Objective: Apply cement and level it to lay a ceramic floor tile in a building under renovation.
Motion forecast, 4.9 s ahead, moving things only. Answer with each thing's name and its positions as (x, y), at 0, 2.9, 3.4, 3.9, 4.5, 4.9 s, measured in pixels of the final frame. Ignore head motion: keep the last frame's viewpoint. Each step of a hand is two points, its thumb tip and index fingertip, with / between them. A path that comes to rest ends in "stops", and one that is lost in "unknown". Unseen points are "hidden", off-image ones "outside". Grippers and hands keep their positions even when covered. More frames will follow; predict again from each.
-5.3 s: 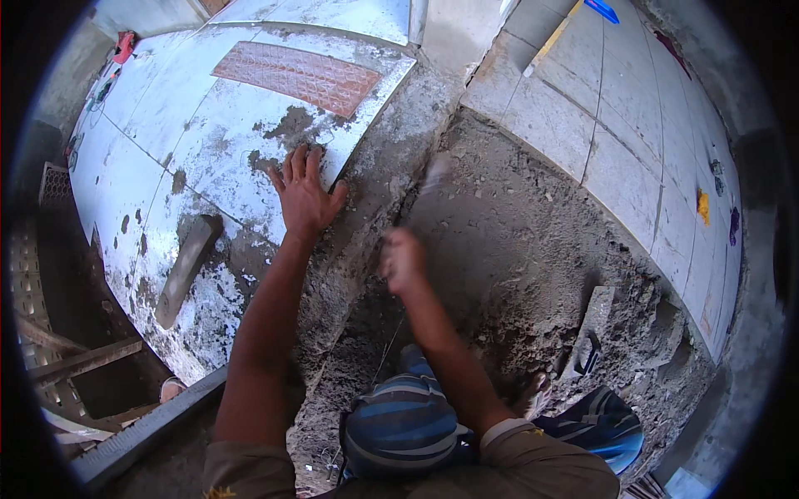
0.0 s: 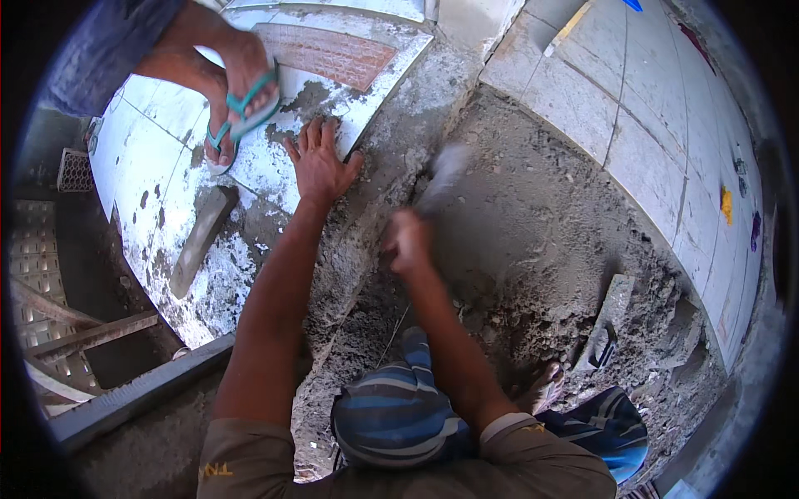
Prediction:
metal hatchet: (432, 195) (403, 223) (610, 273) (629, 271) (601, 206) (485, 191)
right hand: (423, 203)/(414, 207) (416, 239)/(414, 243) (500, 225)/(487, 226) (532, 246)/(530, 238) (499, 219)/(503, 209) (455, 213)/(453, 207)

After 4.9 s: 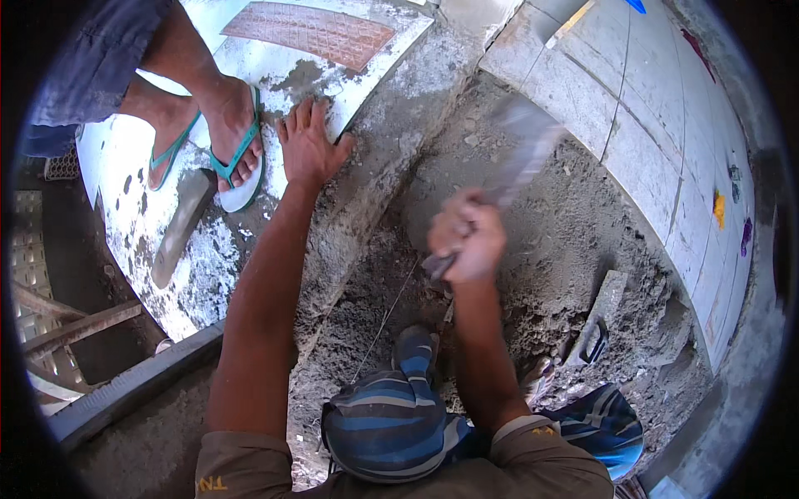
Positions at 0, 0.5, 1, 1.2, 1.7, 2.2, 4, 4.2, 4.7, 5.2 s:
metal hatchet: (507, 185) (443, 207) (422, 214) (536, 205) (448, 235) (421, 236) hidden hidden hidden hidden
white rectangular ceramic tile: hidden hidden hidden hidden hidden hidden (697, 327) (629, 289) (333, 271) (305, 288)
left hand: (349, 137)/(327, 102) (351, 142)/(330, 108) (353, 137)/(328, 103) (361, 127)/(334, 96) (360, 132)/(331, 100) (369, 128)/(345, 93) (673, 298)/(672, 294) (587, 277)/(595, 265) (319, 322)/(323, 306) (303, 340)/(312, 327)
right hand: (473, 205)/(472, 198) (417, 228)/(419, 236) (406, 230)/(411, 240) (507, 226)/(496, 218) (430, 258)/(427, 264) (398, 260)/(396, 269) (670, 418)/(660, 381) (651, 367)/(648, 335) (380, 230)/(376, 227) (331, 246)/(329, 243)

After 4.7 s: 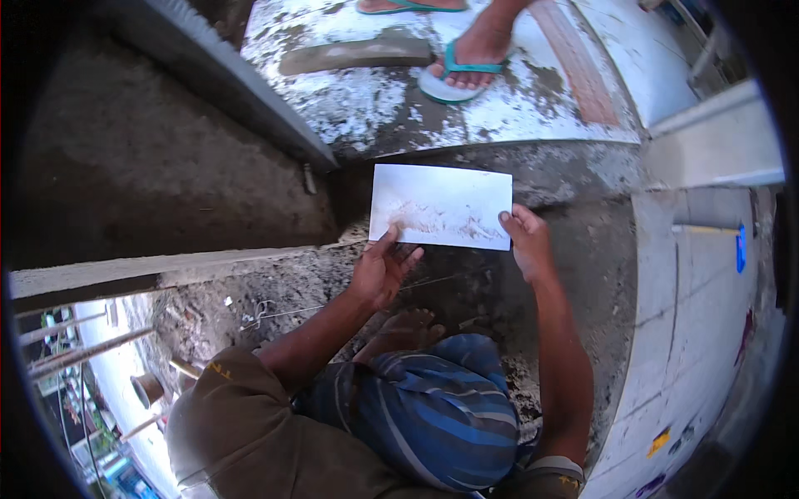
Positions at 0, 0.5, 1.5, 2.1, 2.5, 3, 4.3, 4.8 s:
white rectangular ceramic tile: (442, 207) (400, 196) (412, 193) (409, 191) stops
left hand: (391, 230)/(400, 222) (354, 230)/(368, 229) (368, 225)/(383, 224) (366, 226)/(377, 223) (362, 224)/(374, 225) (374, 221)/(387, 219) stops
right hand: (503, 217)/(498, 212) (455, 190)/(450, 186) (470, 184)/(465, 182) (465, 183)/(460, 179) (462, 183)/(457, 180) (472, 180)/(468, 176) (468, 180)/(469, 174) (483, 183)/(469, 167)

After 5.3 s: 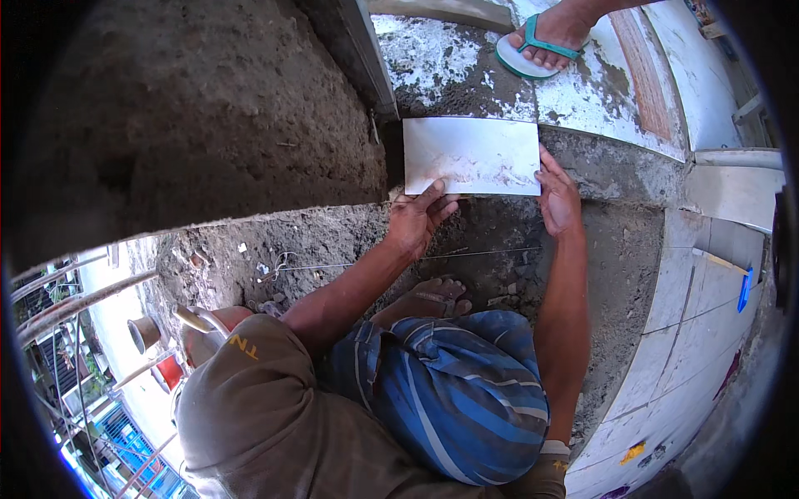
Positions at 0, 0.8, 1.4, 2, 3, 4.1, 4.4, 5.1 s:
white rectangular ceramic tile: (471, 156) (458, 157) (461, 157) (466, 156) (609, 370) (456, 442) (421, 473) outside
left hand: (437, 183)/(443, 179) (432, 182)/(436, 181) (432, 183)/(433, 178) (424, 181)/(434, 178) (556, 277)/(563, 262) (574, 248)/(575, 238) (572, 254)/(565, 247) (564, 267)/(563, 258)
right hand: (537, 174)/(535, 148) (533, 176)/(533, 146) (532, 173)/(533, 146) (545, 166)/(530, 145) (607, 443)/(608, 427) (447, 487)/(450, 480) outside/(427, 495) (474, 486)/(474, 481)

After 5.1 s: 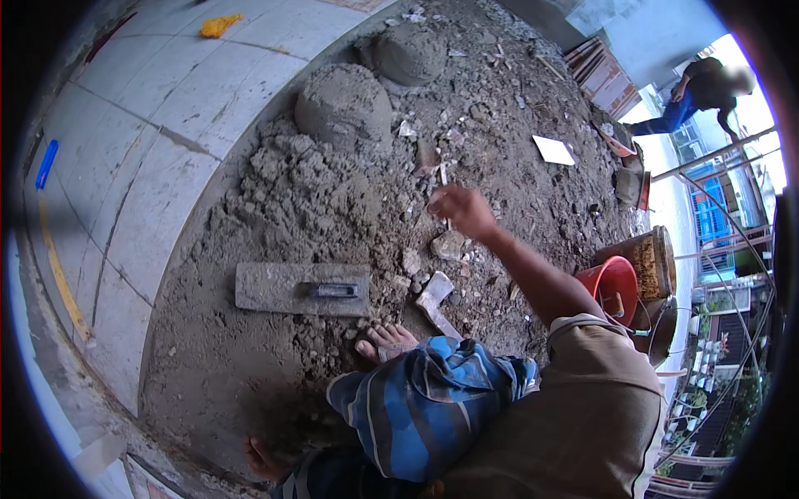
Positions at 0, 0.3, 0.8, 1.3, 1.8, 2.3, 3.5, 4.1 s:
rectangular trowel with black handle: (303, 288) (303, 288) (303, 288) (216, 382) (203, 433) (160, 411) (204, 412) (243, 438)
left hand: (251, 443)/(248, 438) (261, 461)/(256, 458) (304, 480)/(298, 484) (302, 473)/(305, 471) (308, 473)/(309, 471) (309, 473)/(308, 470) (300, 479)/(303, 475) (300, 476)/(303, 473)
right hand: (435, 200)/(431, 199) (388, 301)/(386, 284) (356, 278)/(353, 253) (208, 366)/(209, 352) (199, 433)/(197, 414) (170, 413)/(165, 397) (203, 416)/(200, 398) (238, 441)/(238, 427)

